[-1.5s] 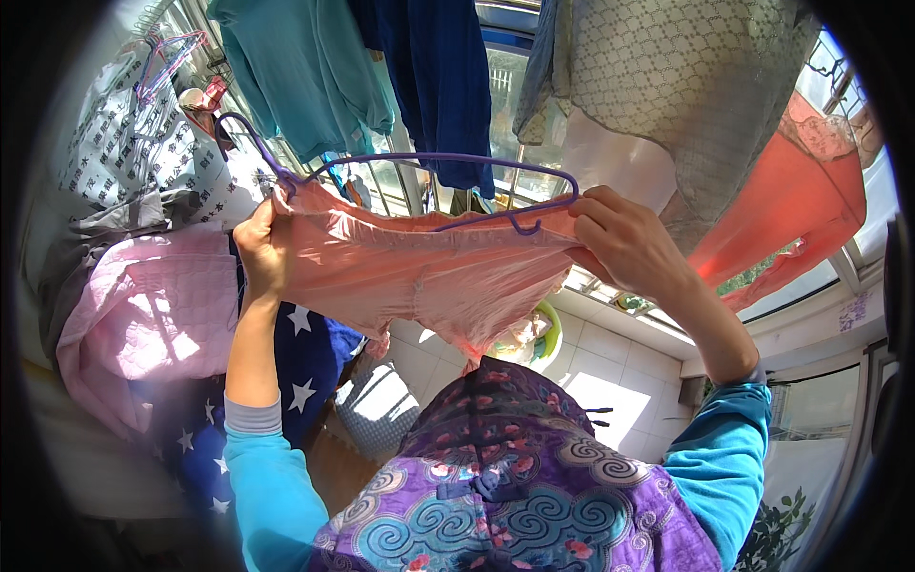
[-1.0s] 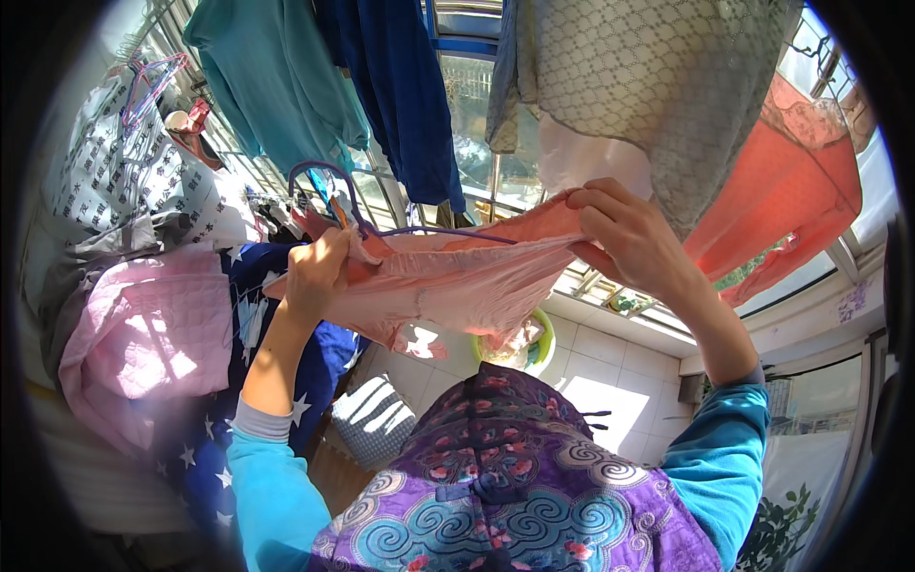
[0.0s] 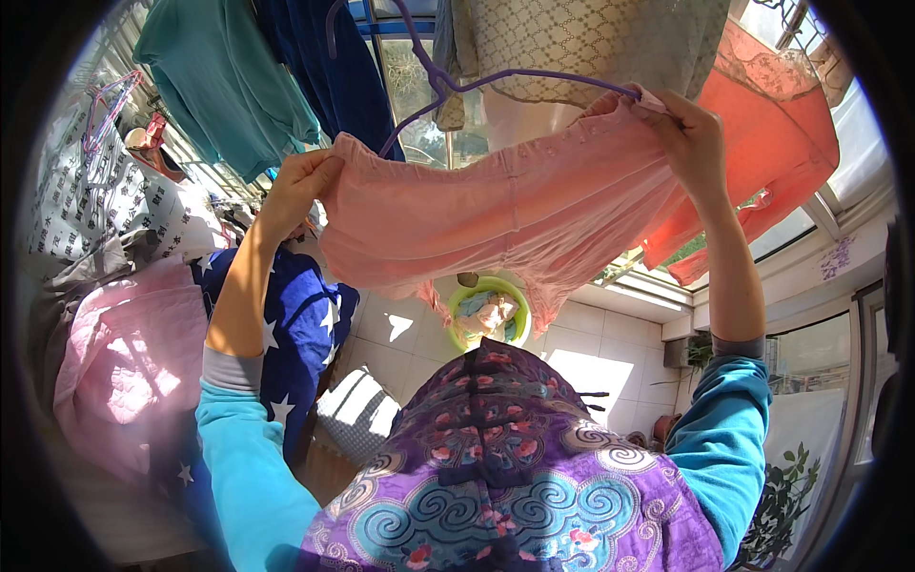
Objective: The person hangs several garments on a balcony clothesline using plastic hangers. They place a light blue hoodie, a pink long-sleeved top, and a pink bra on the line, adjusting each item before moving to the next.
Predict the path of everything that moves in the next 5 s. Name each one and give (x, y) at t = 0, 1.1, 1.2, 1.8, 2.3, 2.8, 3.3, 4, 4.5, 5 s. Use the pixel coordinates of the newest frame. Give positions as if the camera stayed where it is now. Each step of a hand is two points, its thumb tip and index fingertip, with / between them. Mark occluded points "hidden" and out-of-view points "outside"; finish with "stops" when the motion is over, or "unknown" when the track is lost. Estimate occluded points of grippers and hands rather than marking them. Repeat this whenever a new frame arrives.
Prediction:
salmon pink pants: (493, 214) (604, 329) (615, 322) (663, 352) (641, 316) (659, 216) (555, 163) (470, 81) (421, 33) (417, 1)
purple plastic hanger: (465, 103) (685, 239) (686, 238) (667, 271) (654, 244) (652, 32) outside outside outside hidden
left hand: (325, 140)/(340, 150) (441, 182)/(458, 173) (457, 173)/(476, 163) (542, 251)/(541, 248) (535, 224)/(532, 219) (458, 33)/(454, 25) (412, 136)/(420, 136) (385, 107)/(386, 112) (355, 73)/(357, 73) (348, 53)/(350, 54)
right hand: (654, 100)/(648, 85) (755, 337)/(759, 326) (752, 345)/(755, 334) (748, 343)/(750, 337) (724, 317)/(729, 306) (811, 207)/(792, 197) (713, 60)/(686, 40) outside outside unknown

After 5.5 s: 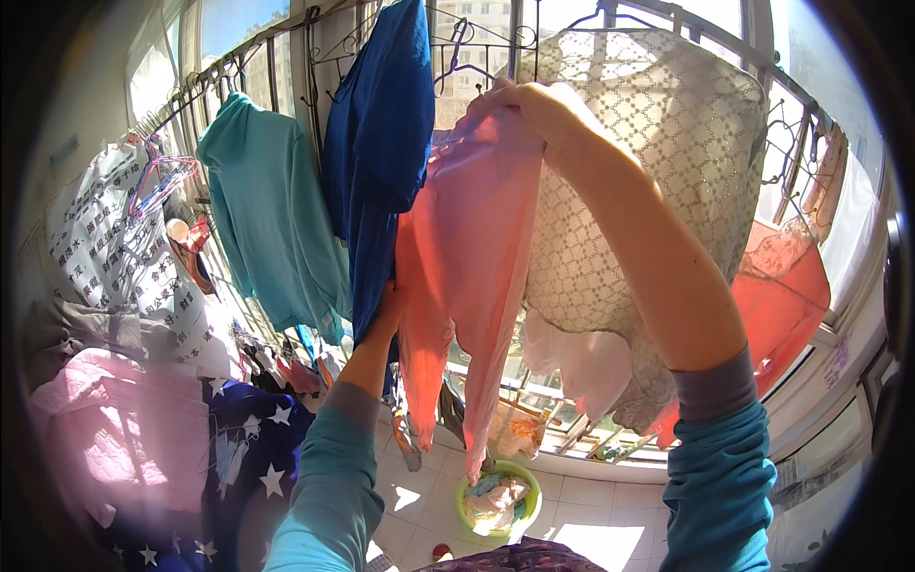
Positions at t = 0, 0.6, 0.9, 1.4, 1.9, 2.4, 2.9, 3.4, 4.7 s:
salmon pink pants: (465, 250) (490, 328) (600, 372) stops
pale pink camisole bra: (493, 506) (493, 506) (493, 506) (493, 506) (493, 506) (493, 506) (495, 501) (483, 501) (310, 477)
left hand: (409, 287)/(410, 281) (444, 388)/(443, 376) (452, 432)/(449, 419) (437, 567)/(438, 562) outside outside/(425, 571) outside (464, 569)/(462, 566) (256, 467)/(290, 430)
right hand: (492, 99)/(479, 107) (541, 267)/(532, 270) (508, 383)/(505, 380) (506, 427)/(506, 428) (501, 435)/(504, 435) (514, 442)/(520, 438) (510, 509)/(522, 494) (509, 496)/(510, 499) (372, 511)/(365, 469)

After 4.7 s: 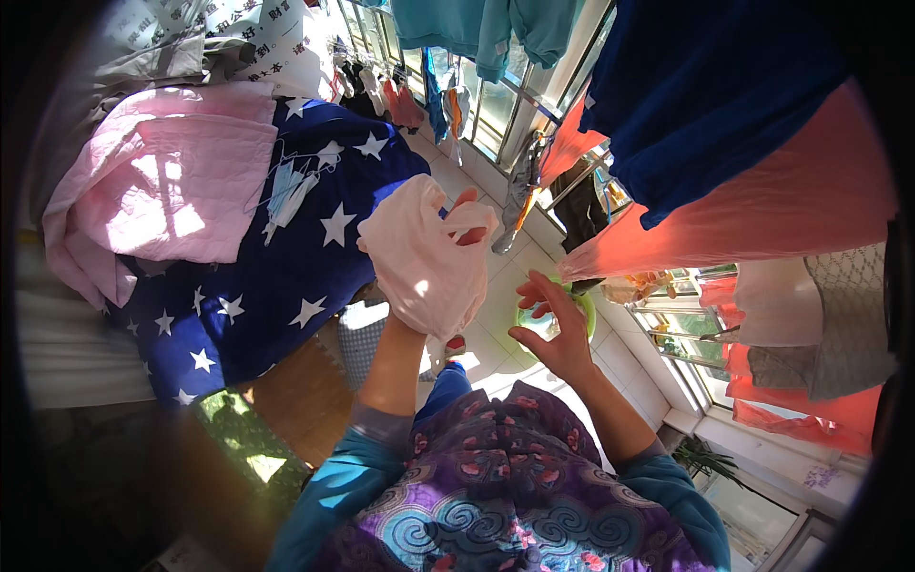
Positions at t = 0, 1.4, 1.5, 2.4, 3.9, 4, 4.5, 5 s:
pale pink camisole bra: (426, 257) (564, 278) (573, 279) (460, 198) (219, 10) (212, 16) (172, 57) (189, 76)
left hand: (348, 232)/(431, 183) (487, 317)/(497, 278) (484, 325)/(514, 250) (433, 203)/(419, 179) unknown
right hand: (507, 339)/(526, 275) (651, 234)/(647, 192) (674, 222)/(653, 193) (562, 205)/(553, 186) outside outside unknown

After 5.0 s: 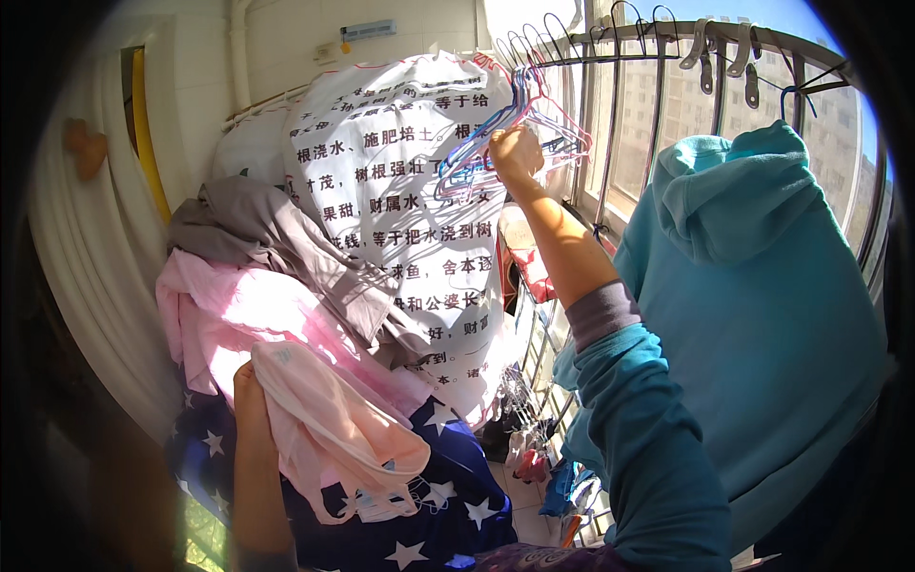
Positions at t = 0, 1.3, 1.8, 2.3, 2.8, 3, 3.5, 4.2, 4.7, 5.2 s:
pale pink camisole bra: (343, 426) (312, 415) (327, 451) (329, 422) (376, 480) (387, 469) (402, 480) (505, 448) (523, 391) (511, 388)
pink plastic hanger: (540, 126) (307, 502) (497, 445) (488, 419) (321, 487) (316, 492) (326, 530) (489, 386) (510, 344) (508, 356)
left hand: (262, 356)/(278, 357) (304, 357)/(314, 360) (301, 328)/(316, 332) (295, 321)/(306, 325) (241, 353)/(243, 361) (244, 363)/(247, 372) (260, 371)/(265, 378) (397, 391)/(390, 358) (378, 480)/(380, 466) (371, 548)/(377, 544)
right hand: (499, 133)/(504, 142) (602, 483)/(586, 479) (407, 550)/(398, 515) (379, 520)/(379, 488) (514, 504)/(534, 486) (537, 499)/(554, 484) (556, 484)/(561, 461) (587, 433)/(592, 443) (545, 385)/(554, 393) (527, 393)/(536, 399)

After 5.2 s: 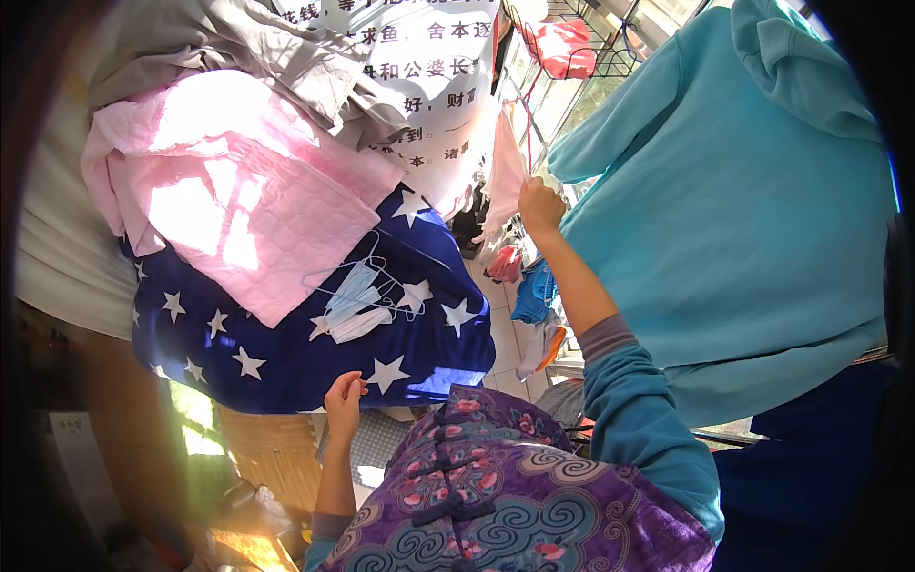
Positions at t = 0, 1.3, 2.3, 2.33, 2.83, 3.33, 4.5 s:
dusty pink lace bra: hidden (530, 493) (527, 497) (526, 496) (496, 521) (450, 517) (478, 486)
left hand: (356, 381)/(360, 373) (365, 517)/(368, 515) (396, 531)/(400, 531) (396, 532)/(399, 531) (430, 528)/(428, 518) (412, 549)/(444, 535) (464, 526)/(465, 517)
right hand: (523, 180)/(532, 188) (510, 523)/(512, 523) (510, 501)/(513, 502) (511, 501)/(514, 501) (542, 565)/(532, 556) outside (528, 534)/(528, 479)

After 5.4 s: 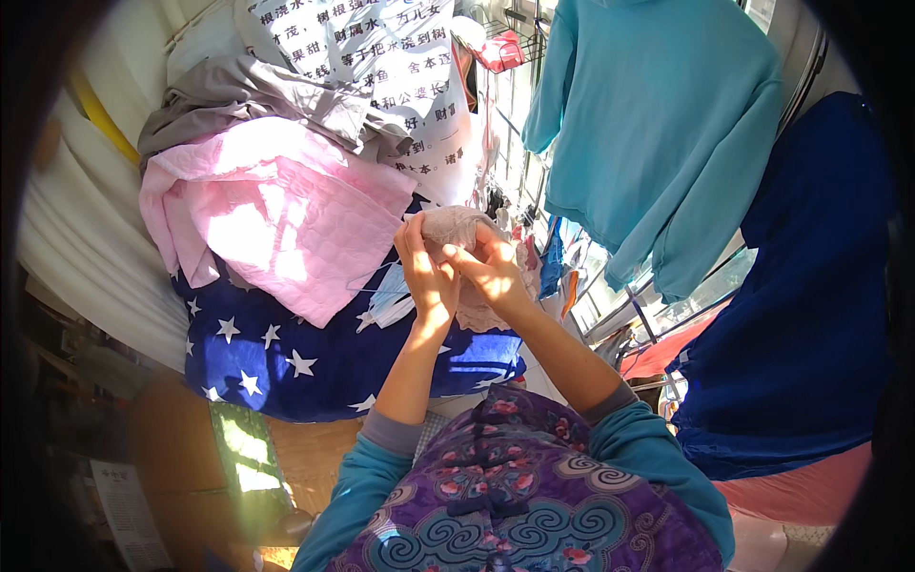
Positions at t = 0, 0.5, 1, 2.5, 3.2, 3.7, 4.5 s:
dusty pink lace bra: (479, 257) (479, 188) (414, 216) (438, 191) (443, 139) (433, 107) (350, 140)
left hand: (448, 245)/(423, 215) (419, 142)/(449, 136) (350, 179)/(384, 150) (324, 161)/(340, 161) (324, 188)/(334, 175) (318, 90)/(327, 72) (282, 112)/(292, 76)
right hand: (450, 250)/(451, 246) (482, 175)/(473, 153) (438, 203)/(418, 190) (538, 185)/(526, 202) (544, 118)/(538, 121) (533, 93)/(526, 94) outside

